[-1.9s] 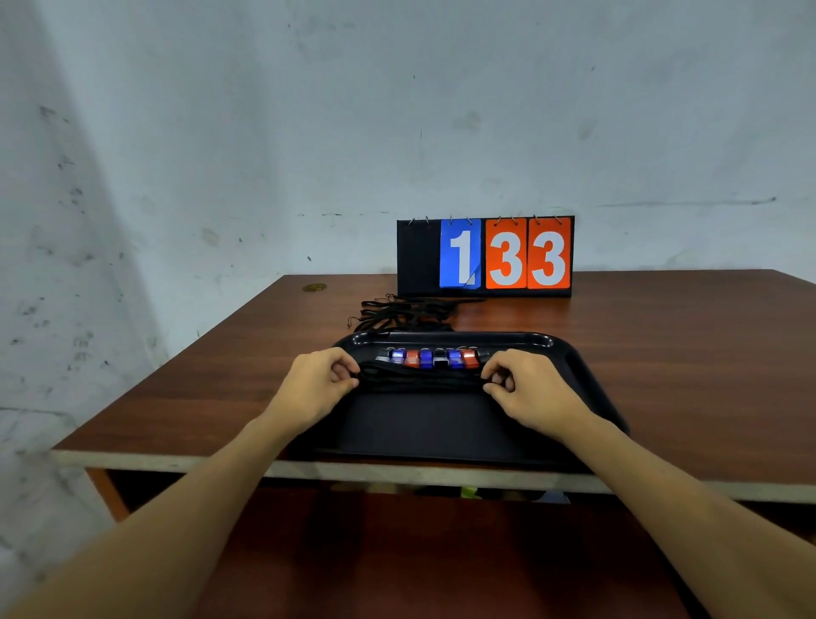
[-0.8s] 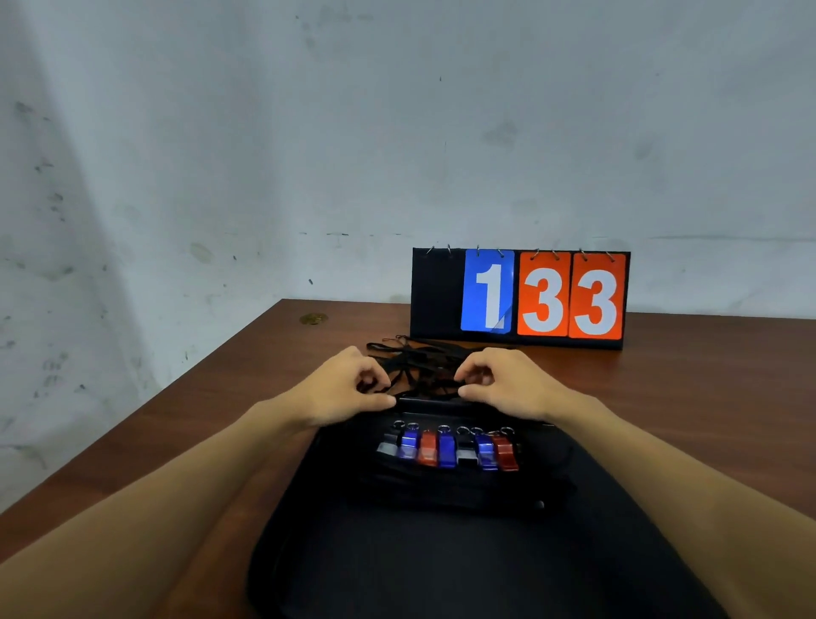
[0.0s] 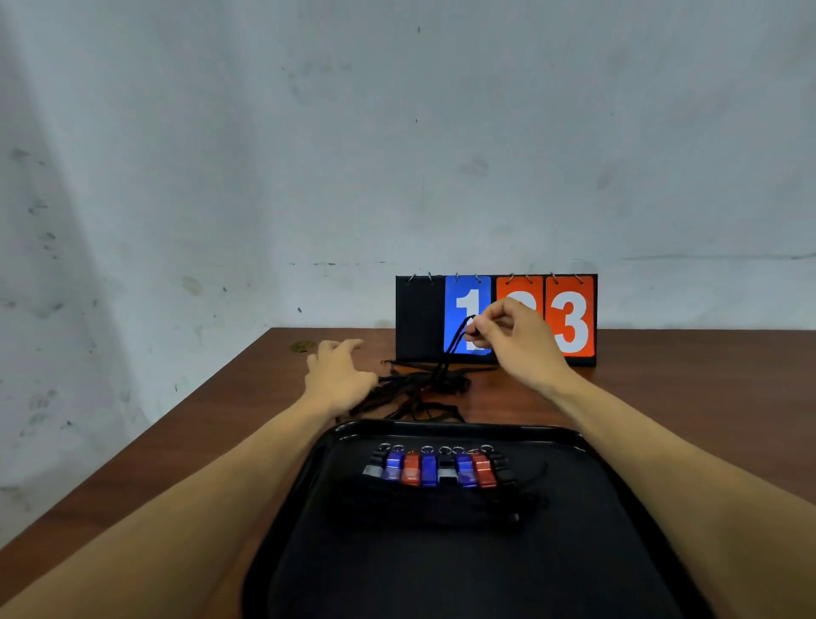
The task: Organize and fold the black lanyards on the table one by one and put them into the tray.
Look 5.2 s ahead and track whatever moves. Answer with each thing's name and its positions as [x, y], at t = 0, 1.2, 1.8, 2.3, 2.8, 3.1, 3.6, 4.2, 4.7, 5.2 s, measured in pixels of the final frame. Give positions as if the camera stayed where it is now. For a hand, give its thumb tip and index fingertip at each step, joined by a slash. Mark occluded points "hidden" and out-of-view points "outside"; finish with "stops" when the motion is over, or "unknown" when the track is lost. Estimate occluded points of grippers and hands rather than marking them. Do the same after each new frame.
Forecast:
black lanyard: [446, 360] [426, 339] [444, 356] [447, 354] [465, 367] [471, 351] [437, 377] [435, 366] [423, 445] [426, 495]
left hand: [369, 378]/[361, 340] [475, 283]/[468, 294] [484, 278]/[477, 289] [456, 302]/[476, 295] [483, 243]/[513, 286] [491, 199]/[507, 220] [392, 273]/[410, 290] [428, 382]/[430, 378] [373, 489]/[378, 443] [348, 520]/[372, 508]
right hand: [478, 316]/[478, 322] [525, 312]/[529, 323] [480, 326]/[489, 306] [491, 262]/[497, 262] [506, 242]/[513, 250] [519, 234]/[455, 274] [481, 345]/[461, 387] [459, 332]/[458, 378] [467, 429]/[464, 462] [484, 516]/[495, 529]

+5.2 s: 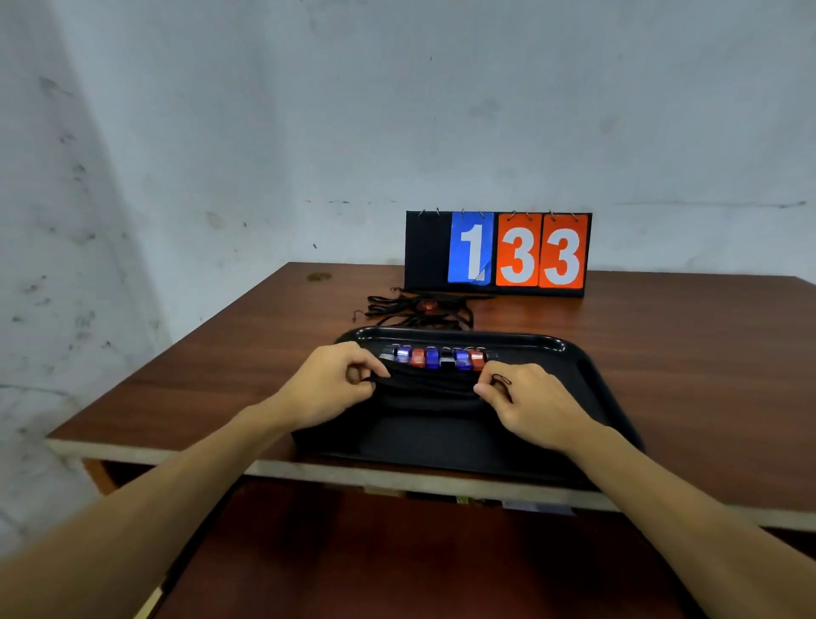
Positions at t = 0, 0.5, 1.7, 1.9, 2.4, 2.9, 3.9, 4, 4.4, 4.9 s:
black lanyard: hidden hidden hidden hidden hidden hidden [443, 318] [447, 306] [449, 274] [475, 248]
left hand: [368, 385]/[387, 375] [366, 384]/[359, 387] [353, 387]/[358, 384] [358, 388]/[361, 383] [371, 392]/[368, 384] [362, 391]/[362, 384] [416, 292]/[430, 286] [413, 287]/[427, 284] [424, 269]/[429, 261] [466, 289]/[464, 255]
right hand: [475, 382]/[483, 393] [474, 383]/[475, 385] [489, 401]/[485, 400] [489, 397]/[487, 397] [491, 396]/[490, 390] [494, 392]/[489, 394] [454, 313]/[454, 315] [455, 301]/[455, 303] [467, 247]/[460, 252] [516, 192]/[503, 193]

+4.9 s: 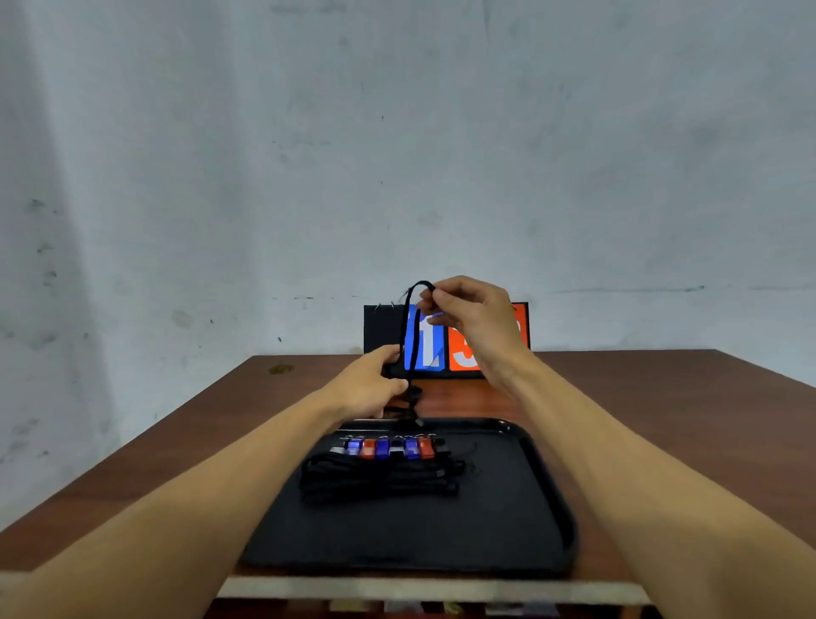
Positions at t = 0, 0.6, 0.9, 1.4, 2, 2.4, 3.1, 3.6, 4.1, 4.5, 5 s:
black lanyard: [409, 342] [428, 345] [450, 378] [463, 379] [439, 421] [411, 439] [385, 431] [413, 368] [378, 386] [379, 440] [375, 459]
left hand: [406, 379]/[405, 347] [415, 380]/[430, 393] [444, 407]/[461, 419] [431, 421]/[433, 439] [381, 412]/[407, 372] [372, 374]/[387, 339] [367, 387]/[390, 415] [384, 334]/[389, 361] [351, 341]/[344, 369] [339, 420]/[346, 428] [311, 438]/[314, 460]
right hand: [436, 296]/[424, 297] [479, 300]/[468, 298] [494, 309]/[482, 308] [527, 327]/[516, 322] [449, 368]/[447, 363] [402, 365]/[368, 419] [391, 378]/[398, 387] [431, 381]/[414, 417] [409, 405]/[421, 454] [417, 440]/[420, 473] [434, 444]/[441, 487]

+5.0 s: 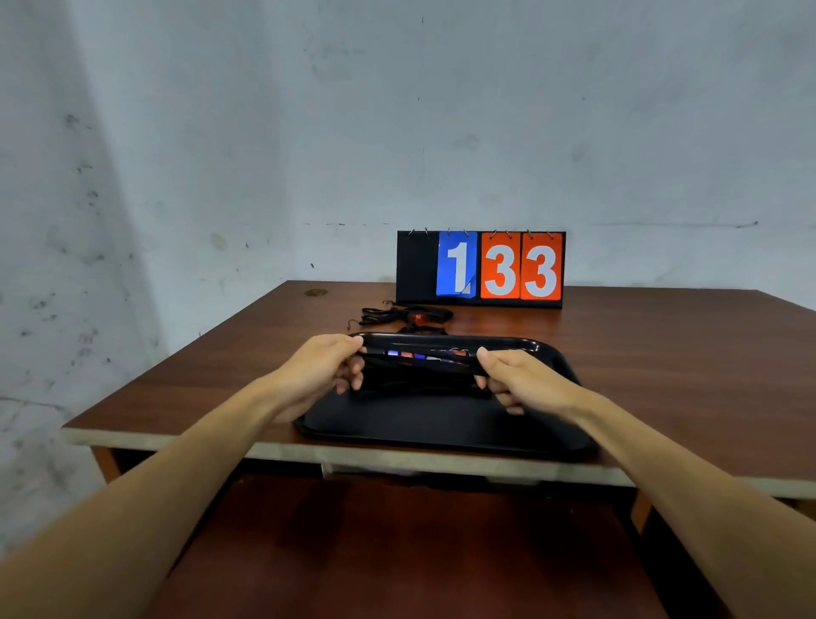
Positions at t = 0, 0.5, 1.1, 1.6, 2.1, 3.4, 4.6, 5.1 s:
black lanyard: [420, 357] [420, 372] [414, 391] [414, 389] [421, 391] stops
black lanyard: hidden hidden [423, 329] [423, 329] [423, 329] [430, 263] [462, 276] [449, 338]
left hand: [359, 339]/[363, 357] [370, 355]/[361, 369] [359, 377]/[349, 388] [355, 374]/[346, 363] [385, 336]/[391, 327] [402, 267]/[414, 254] [364, 221]/[377, 232] [404, 315]/[426, 306]
right hand: [474, 348]/[479, 386] [479, 375]/[475, 378] [470, 399]/[473, 394] [476, 392]/[471, 385] [486, 341]/[482, 342] [457, 247]/[451, 244] [480, 273]/[469, 283] [453, 286]/[442, 298]

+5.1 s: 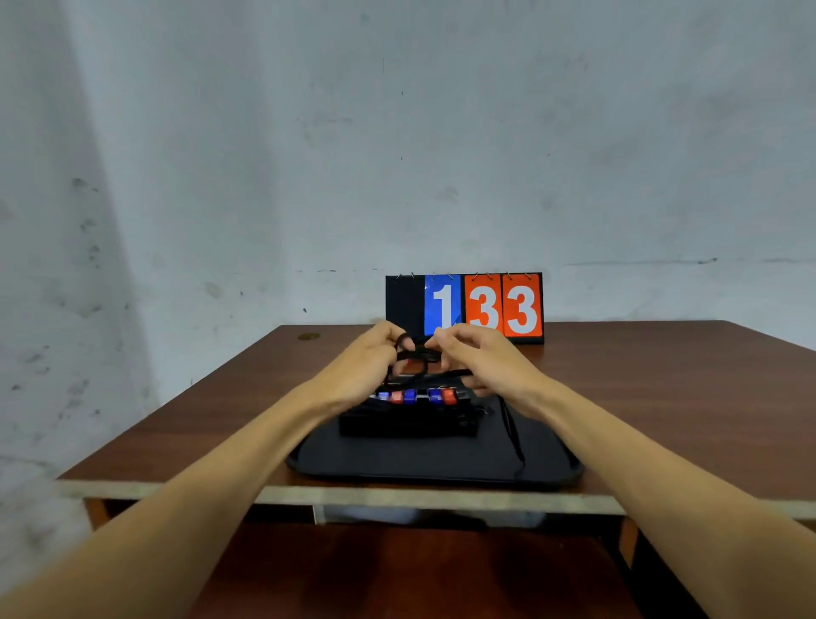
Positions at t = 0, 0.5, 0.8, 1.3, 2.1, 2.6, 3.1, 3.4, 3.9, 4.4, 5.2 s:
black lanyard: [433, 376] [419, 388] [424, 394] [411, 388] [397, 412] [397, 426] [399, 434] [398, 434] [403, 433] [412, 441] [412, 441]
left hand: [391, 356]/[410, 348] [404, 371]/[398, 355] [400, 363]/[405, 349] [396, 371]/[385, 371] [352, 411]/[356, 409] [342, 422]/[347, 423] [341, 430]/[352, 428] [342, 431]/[351, 426] [346, 431]/[352, 433] [349, 413]/[358, 395] [389, 340]/[397, 335]
right hand: [434, 328]/[425, 340] [407, 370]/[405, 373] [426, 369]/[415, 373] [423, 356]/[437, 395] [445, 408]/[435, 424] [457, 430]/[439, 416] [455, 443]/[444, 431] [461, 434]/[445, 428] [465, 428]/[450, 423] [455, 388]/[466, 406] [417, 353]/[423, 355]

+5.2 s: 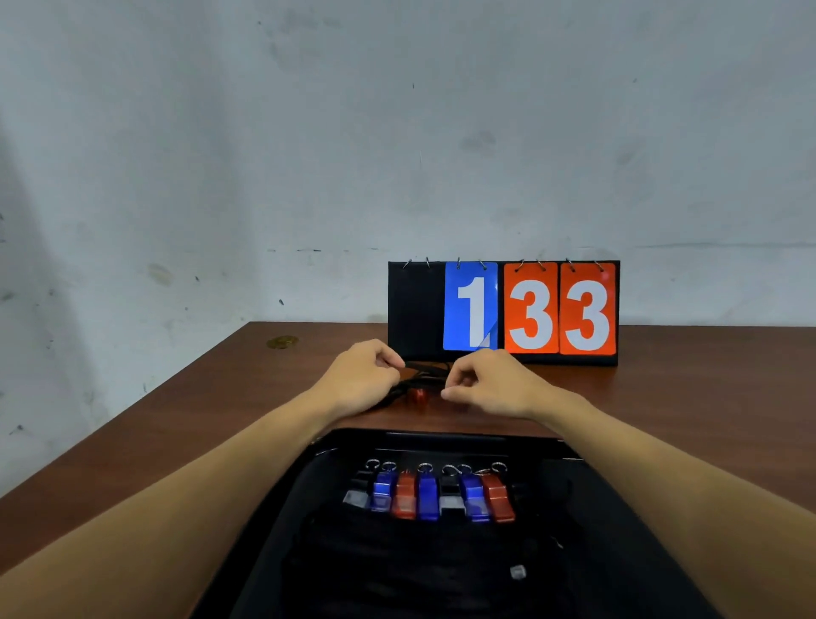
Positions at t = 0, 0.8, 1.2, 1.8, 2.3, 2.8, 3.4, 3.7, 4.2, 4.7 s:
red whistle: [418, 394] [438, 403] [475, 376] [575, 429] [559, 495] [546, 496] [548, 507] stops
black lanyard: [414, 380] [414, 380] [414, 380] [414, 380] [414, 380] [414, 380] [414, 380] [414, 380] [414, 380] [471, 364]
left hand: [393, 373]/[405, 364] [398, 379]/[414, 370] [479, 395]/[478, 375] [553, 428]/[546, 402] [534, 500]/[524, 461] [523, 505]/[530, 471] [500, 476]/[504, 437] [422, 400]/[429, 390] [368, 372]/[387, 364] [344, 351]/[369, 336]
right hand: [437, 391]/[446, 394] [438, 387]/[452, 397] [489, 356]/[492, 375] [580, 411]/[577, 408] [568, 488]/[554, 472] [548, 494]/[529, 466] [549, 477]/[531, 447] [495, 407]/[484, 392] [449, 397]/[453, 388] [470, 291]/[474, 294]

